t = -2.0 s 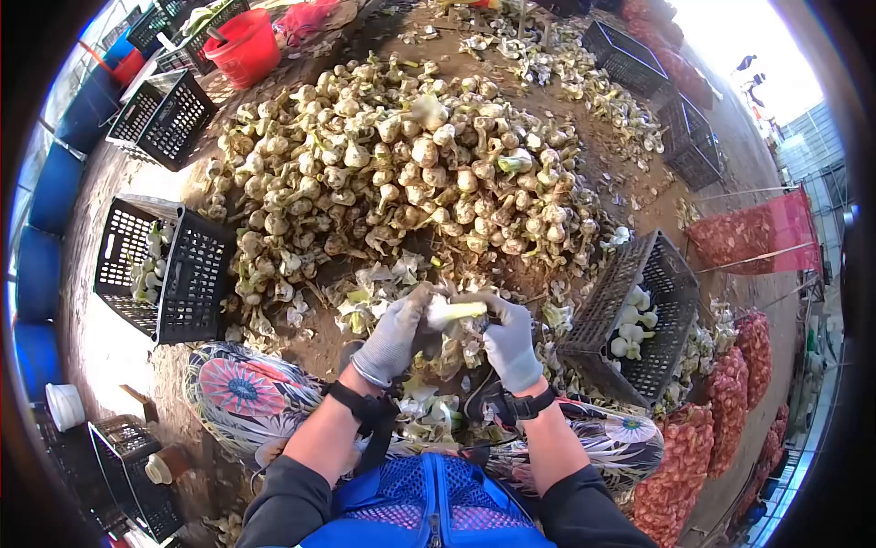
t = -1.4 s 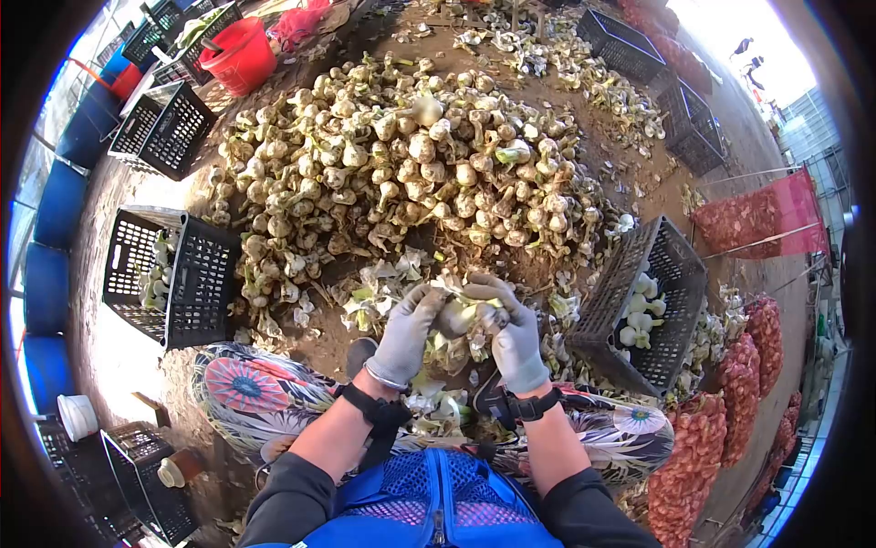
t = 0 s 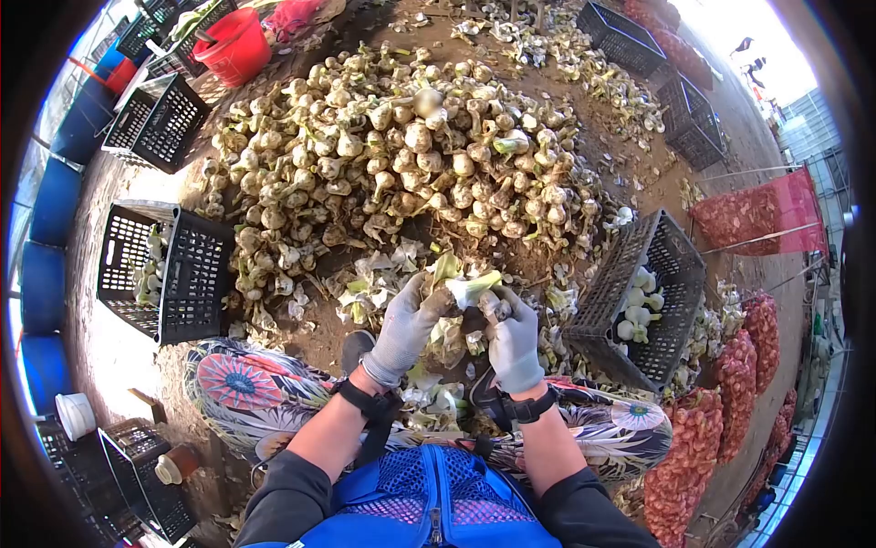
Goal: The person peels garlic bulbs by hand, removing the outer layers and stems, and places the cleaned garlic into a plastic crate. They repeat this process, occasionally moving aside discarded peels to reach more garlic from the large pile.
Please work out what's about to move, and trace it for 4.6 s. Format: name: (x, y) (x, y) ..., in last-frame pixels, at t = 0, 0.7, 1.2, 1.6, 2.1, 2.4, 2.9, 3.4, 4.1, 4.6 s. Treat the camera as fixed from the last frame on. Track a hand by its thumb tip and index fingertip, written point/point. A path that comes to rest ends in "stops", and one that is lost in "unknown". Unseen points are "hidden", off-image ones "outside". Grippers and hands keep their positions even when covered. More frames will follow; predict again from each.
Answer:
garlic bulb with stem: (463, 293) (459, 323) (507, 291) (485, 301) (486, 296) (617, 277) hidden hidden hidden hidden
garlic bulb with stem: hidden hidden hidden hidden hidden hidden (553, 176) (456, 286) (456, 295) (449, 294)
left hand: (446, 290)/(448, 277) (437, 296)/(464, 312) (459, 320)/(454, 304) (457, 318)/(449, 312) (448, 316)/(437, 306) (427, 284)/(431, 291) (449, 279)/(449, 288) (475, 300)/(453, 267) (469, 303)/(459, 277) (443, 291)/(445, 274)
right hand: (487, 296)/(477, 290) (481, 326)/(480, 289) (533, 290)/(521, 280) (512, 296)/(508, 288) (518, 295)/(509, 285) (634, 288)/(614, 272) (550, 184)/(563, 177) (473, 274)/(474, 273) (478, 293)/(477, 289) (501, 303)/(498, 296)

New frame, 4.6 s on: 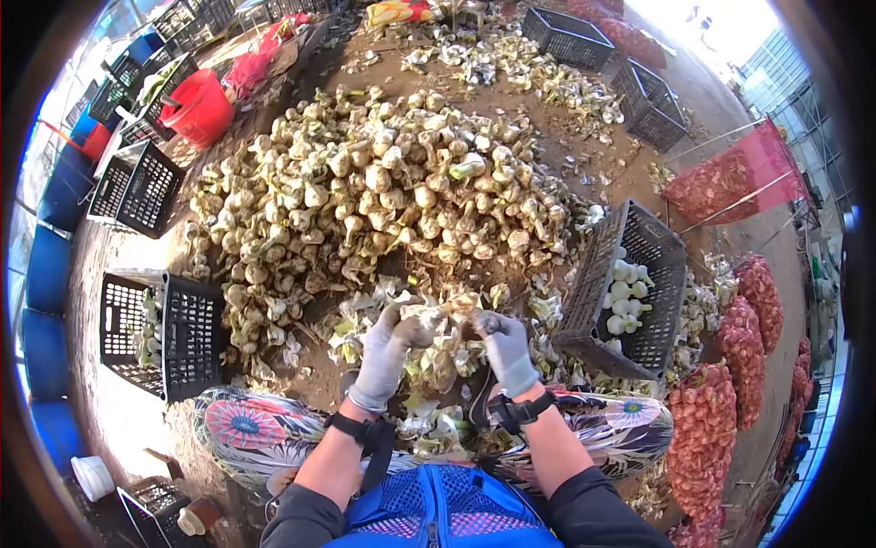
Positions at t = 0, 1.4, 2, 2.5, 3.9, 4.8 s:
garlic bulb with stem: (422, 323) (428, 334) (432, 364) (425, 345) (449, 326) (426, 346)
left hand: (411, 322)/(414, 306) (421, 325)/(428, 314) (431, 338)/(452, 346) (398, 321)/(433, 330) (448, 343)/(433, 324) (406, 318)/(437, 325)
right hand: (475, 324)/(471, 317) (452, 332)/(448, 319) (470, 364)/(450, 339) (496, 336)/(488, 328) (469, 328)/(471, 317) (468, 351)/(452, 332)

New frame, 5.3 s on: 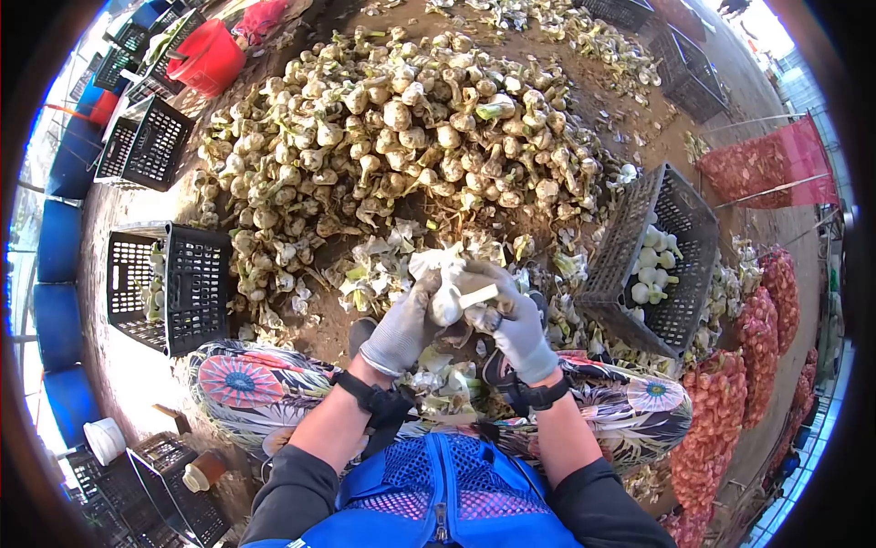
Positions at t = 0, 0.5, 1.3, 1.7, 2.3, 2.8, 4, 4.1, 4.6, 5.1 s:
garlic bulb with stem: (446, 304) (481, 273) (478, 287) (473, 287) (501, 274) (485, 285) hidden hidden hidden hidden
garlic bulb with stem: hidden hidden hidden hidden hidden hidden (530, 238) (506, 244) (443, 255) (441, 269)
left hand: (438, 275)/(459, 268) (458, 295)/(441, 291) (445, 292)/(428, 294) (440, 299)/(438, 293) (458, 308)/(441, 303) (465, 316)/(455, 293) (465, 271)/(453, 264) (469, 278)/(450, 259) (440, 272)/(432, 240) (445, 276)/(435, 245)
right hand: (472, 313)/(466, 283) (499, 289)/(498, 271) (499, 293)/(497, 277) (500, 304)/(488, 279) (527, 271)/(530, 264) (516, 276)/(506, 273) (539, 230)/(542, 221) (517, 244)/(519, 232) (471, 234)/(463, 233) (461, 265)/(457, 258)

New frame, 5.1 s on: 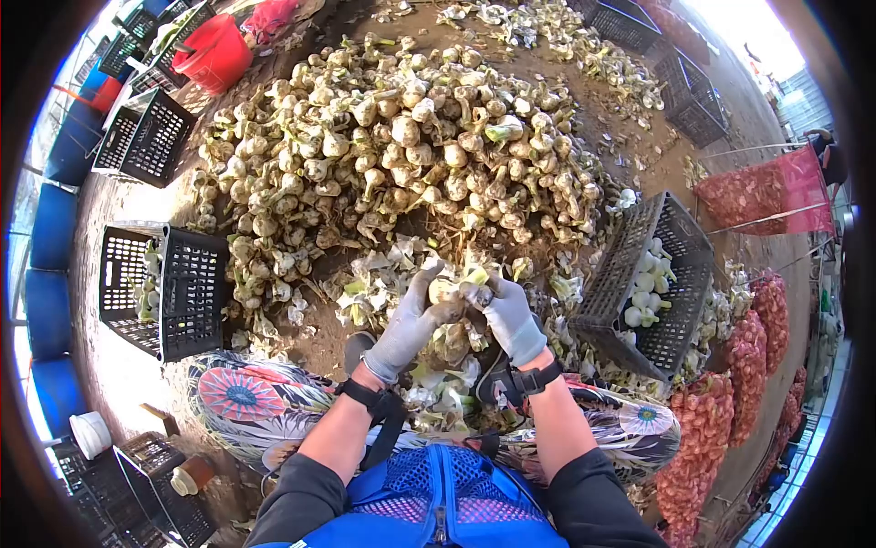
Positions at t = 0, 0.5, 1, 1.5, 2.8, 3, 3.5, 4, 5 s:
garlic bulb with stem: (446, 293) (451, 349) (456, 318) (498, 298) (459, 311) (475, 301) (472, 314) (483, 310) hidden
left hand: (451, 302)/(441, 269) (458, 330)/(470, 340) (445, 306)/(460, 297) (464, 349)/(449, 348) (439, 297)/(436, 295) (426, 310)/(423, 308) (463, 314)/(460, 329) (469, 330)/(473, 288) (483, 310)/(447, 277)
right hand: (466, 290)/(462, 282) (483, 312)/(467, 291) (479, 314)/(476, 296) (524, 296)/(522, 287) (491, 329)/(475, 310) (503, 314)/(502, 293) (488, 310)/(485, 300) (507, 296)/(499, 296) (494, 275)/(489, 272)

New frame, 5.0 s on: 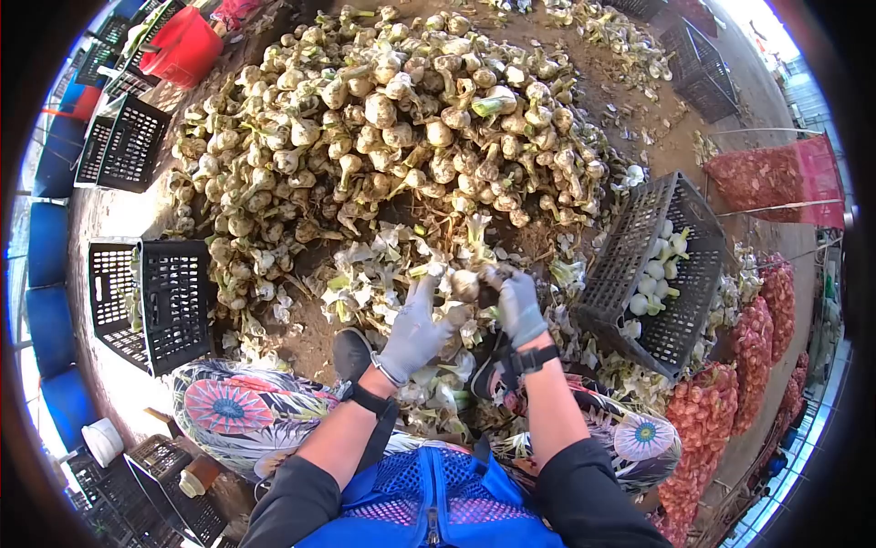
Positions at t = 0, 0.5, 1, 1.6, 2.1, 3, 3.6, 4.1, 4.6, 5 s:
garlic bulb with stem: (464, 285) (429, 296) (427, 319) (442, 334) (480, 302) (440, 315) (466, 313) (464, 346) (486, 316) (682, 285)
left hand: (469, 317)/(431, 275) (435, 308)/(423, 279) (404, 300)/(432, 317) (429, 314)/(437, 307) (423, 322)/(417, 294) (427, 326)/(435, 309) (425, 322)/(411, 316) (443, 339)/(442, 328) (466, 344)/(462, 342) (453, 330)/(451, 308)
right hand: (484, 270)/(480, 265) (458, 292)/(454, 280) (472, 316)/(464, 293) (462, 330)/(462, 310) (507, 295)/(502, 295) (467, 339)/(453, 314) (487, 317)/(489, 303) (484, 324)/(478, 311) (531, 307)/(515, 293) (580, 233)/(570, 220)

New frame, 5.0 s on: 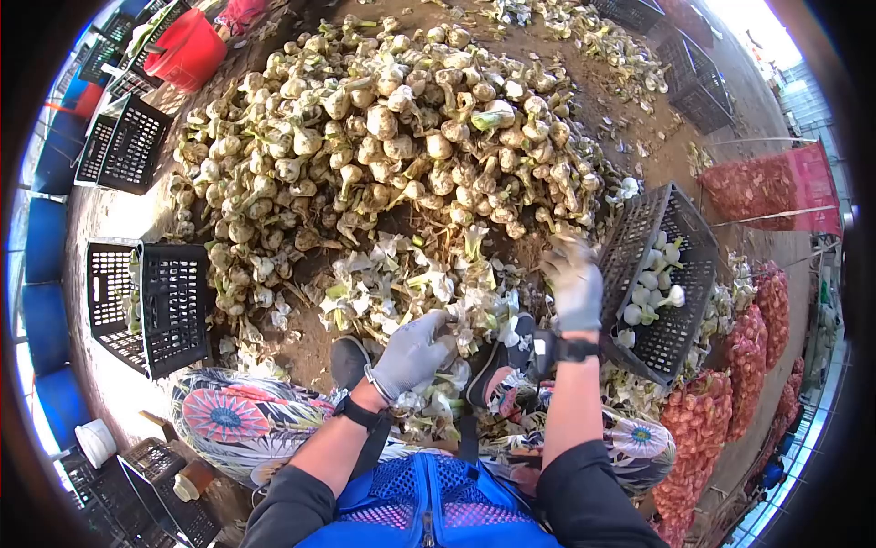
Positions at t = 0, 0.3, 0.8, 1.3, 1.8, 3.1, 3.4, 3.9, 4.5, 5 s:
small garlic bulb: hidden (506, 194) (435, 287) (434, 310) (432, 317) hidden hidden hidden hidden hidden
garlic bulb with stem: hidden hidden hidden hidden hidden (511, 187) (436, 281) (432, 307) (434, 345) (434, 330)
left hand: (451, 339)/(448, 317) (436, 318)/(430, 306) (450, 303)/(425, 266) (422, 316)/(430, 295) (412, 311)/(431, 297) (424, 295)/(426, 298) (449, 292)/(421, 262) (418, 306)/(425, 294) (415, 320)/(453, 336) (417, 318)/(411, 321)
right hand: (575, 245)/(565, 232) (503, 198)/(502, 186) (465, 276)/(461, 263) (461, 315)/(457, 304) (452, 319)/(441, 295) (512, 193)/(508, 185) (455, 259)/(450, 253) (458, 301)/(453, 293) (465, 320)/(459, 293) (454, 329)/(449, 315)

